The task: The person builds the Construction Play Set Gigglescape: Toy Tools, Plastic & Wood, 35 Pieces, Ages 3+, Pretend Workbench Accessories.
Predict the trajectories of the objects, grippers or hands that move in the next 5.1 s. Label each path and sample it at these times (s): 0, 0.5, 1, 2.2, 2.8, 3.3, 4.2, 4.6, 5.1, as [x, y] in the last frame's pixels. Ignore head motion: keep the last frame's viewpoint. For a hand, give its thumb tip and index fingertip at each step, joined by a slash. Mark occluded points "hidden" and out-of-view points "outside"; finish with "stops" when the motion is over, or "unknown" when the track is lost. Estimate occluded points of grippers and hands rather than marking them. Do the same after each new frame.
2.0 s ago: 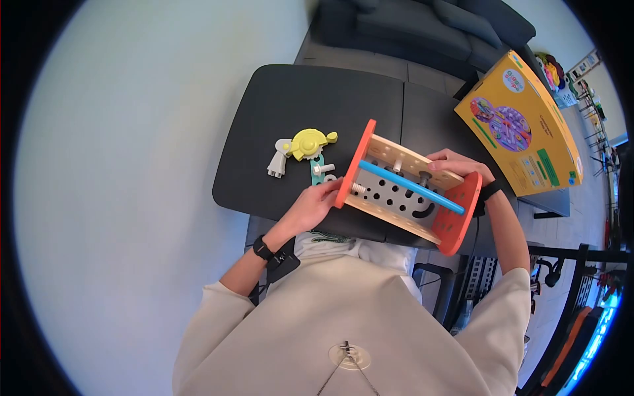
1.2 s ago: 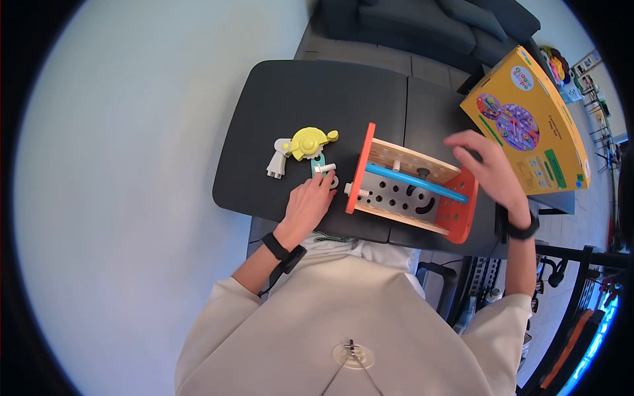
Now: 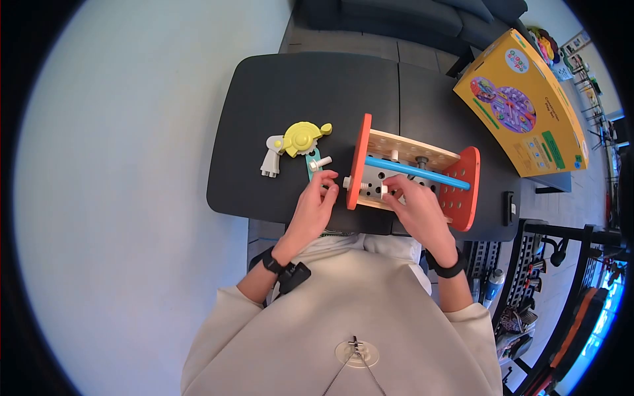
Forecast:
white toy nut: [383, 190] [370, 188] stops
left hand: [334, 184]/[333, 171] [344, 181]/[348, 183] [345, 182]/[347, 183] [344, 182]/[347, 183] [344, 182]/[347, 183] [345, 181]/[347, 183] [348, 184]/[349, 185] stops
right hand: [388, 193]/[390, 184] [372, 190]/[375, 184] [372, 186]/[374, 187] [371, 191]/[373, 185] [381, 191]/[384, 183] [378, 189]/[378, 183] [370, 188]/[371, 192] [367, 189]/[370, 190] [367, 194]/[370, 190]

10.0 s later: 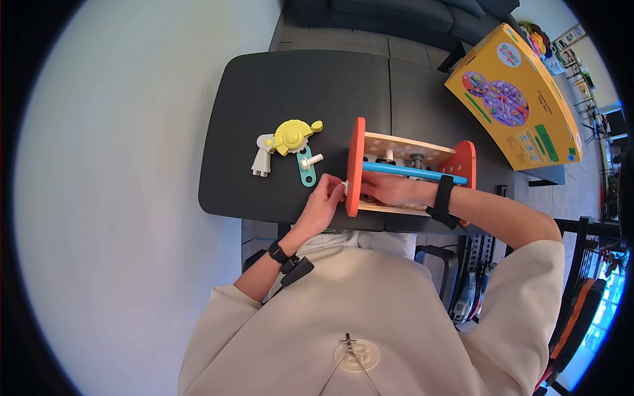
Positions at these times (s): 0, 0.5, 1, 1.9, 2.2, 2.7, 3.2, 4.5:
white toy bolt: [346, 187] [345, 187] [346, 187] [345, 187] [346, 186] [346, 187] [345, 188] [341, 125]
left hand: [340, 182]/[339, 183] [340, 182]/[339, 183] [341, 182]/[339, 184] [340, 182]/[339, 184] [340, 183]/[340, 183] [340, 183]/[339, 184] [340, 182]/[340, 183] [346, 152]/[356, 154]
right hand: [355, 190]/[357, 184] [355, 187]/[357, 185] [355, 186]/[355, 186] [353, 191]/[354, 185] [353, 191]/[354, 184] [354, 192]/[356, 184] [355, 188]/[355, 185] [486, 165]/[456, 169]

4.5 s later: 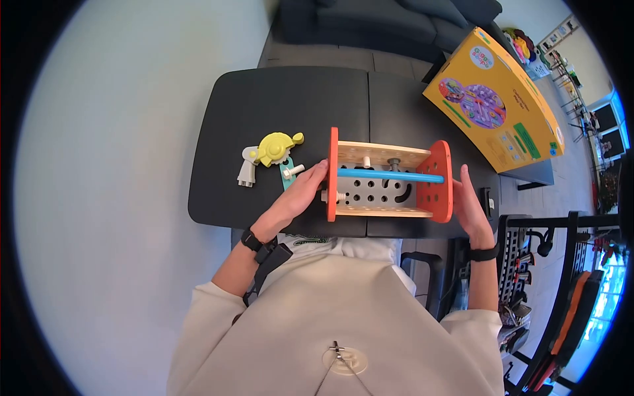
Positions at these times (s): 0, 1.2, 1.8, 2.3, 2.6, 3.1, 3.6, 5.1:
wooden toy toolbox with orange ends: [388, 180] [379, 156] [379, 161] stops
white toy bolt: [293, 171] [294, 170] [297, 157] [438, 168] [441, 167] [433, 168] [433, 169] [427, 169]
left hand: [323, 159]/[334, 162] [293, 179]/[290, 160] [299, 168]/[288, 152] [443, 180]/[447, 144] [444, 179]/[445, 134] [420, 176]/[435, 132] [421, 173]/[435, 130] [433, 178]/[430, 154]
right hand: [462, 165]/[434, 173] [439, 181]/[438, 170] [441, 185]/[439, 165] [446, 178]/[441, 163] [448, 175]/[441, 161] [447, 170]/[440, 159] [447, 170]/[440, 161] [441, 169]/[448, 162]

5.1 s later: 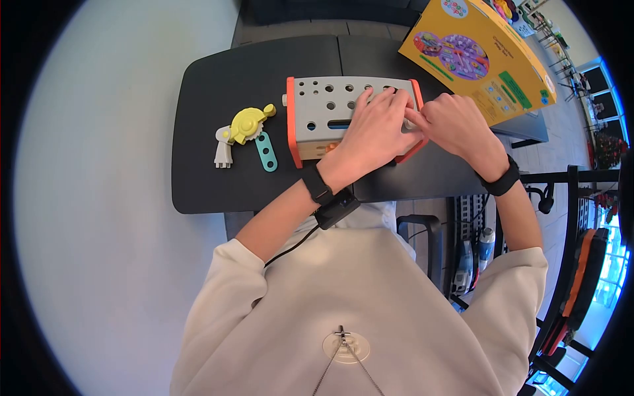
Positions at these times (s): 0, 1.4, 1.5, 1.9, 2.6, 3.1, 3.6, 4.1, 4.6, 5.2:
yellow and gray toy saw: [244, 126] [244, 126] [244, 126] [244, 126] [244, 126] [244, 126] [244, 126] [244, 126] [244, 126] [244, 106]
left hand: [415, 130]/[408, 105] [406, 127]/[410, 74] [407, 127]/[408, 75] [405, 126]/[409, 76] [403, 125]/[412, 77] [400, 125]/[410, 77] [396, 123]/[406, 76] [399, 133]/[414, 81] [331, 119]/[332, 85] [232, 134]/[214, 118]
right hand: [423, 121]/[430, 113] [414, 117]/[417, 108] [423, 118]/[423, 109] [419, 118]/[421, 111] [406, 114]/[418, 112] [414, 120]/[421, 110] [413, 122]/[423, 113] [403, 115]/[419, 121] [406, 121]/[427, 128] [390, 131]/[406, 134]

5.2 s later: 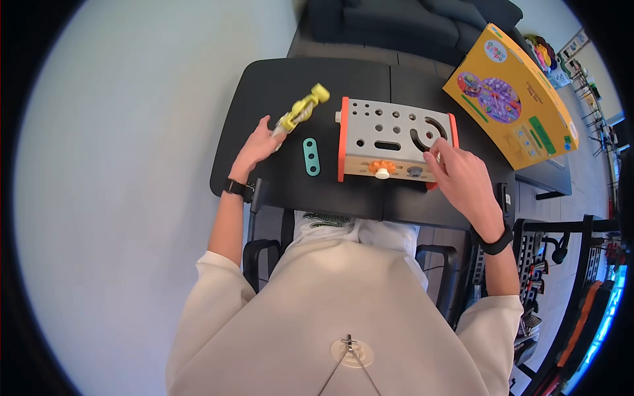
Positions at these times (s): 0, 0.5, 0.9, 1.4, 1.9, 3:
yellow and gray toy saw: [299, 111] [370, 84] [367, 101] [367, 108] stops
teal three-hole strip: [311, 156] [311, 156] [311, 156] [311, 156] [311, 156] [361, 143]
left hand: [284, 134]/[270, 116] [362, 93]/[364, 74] [360, 98]/[361, 83] [360, 106]/[356, 92] [304, 140]/[318, 121] [345, 148]/[344, 121]
right hand: [428, 153]/[441, 158] [400, 122]/[398, 120] [374, 106]/[373, 94] [372, 115]/[372, 100] [400, 133]/[401, 113] [376, 163]/[379, 140]

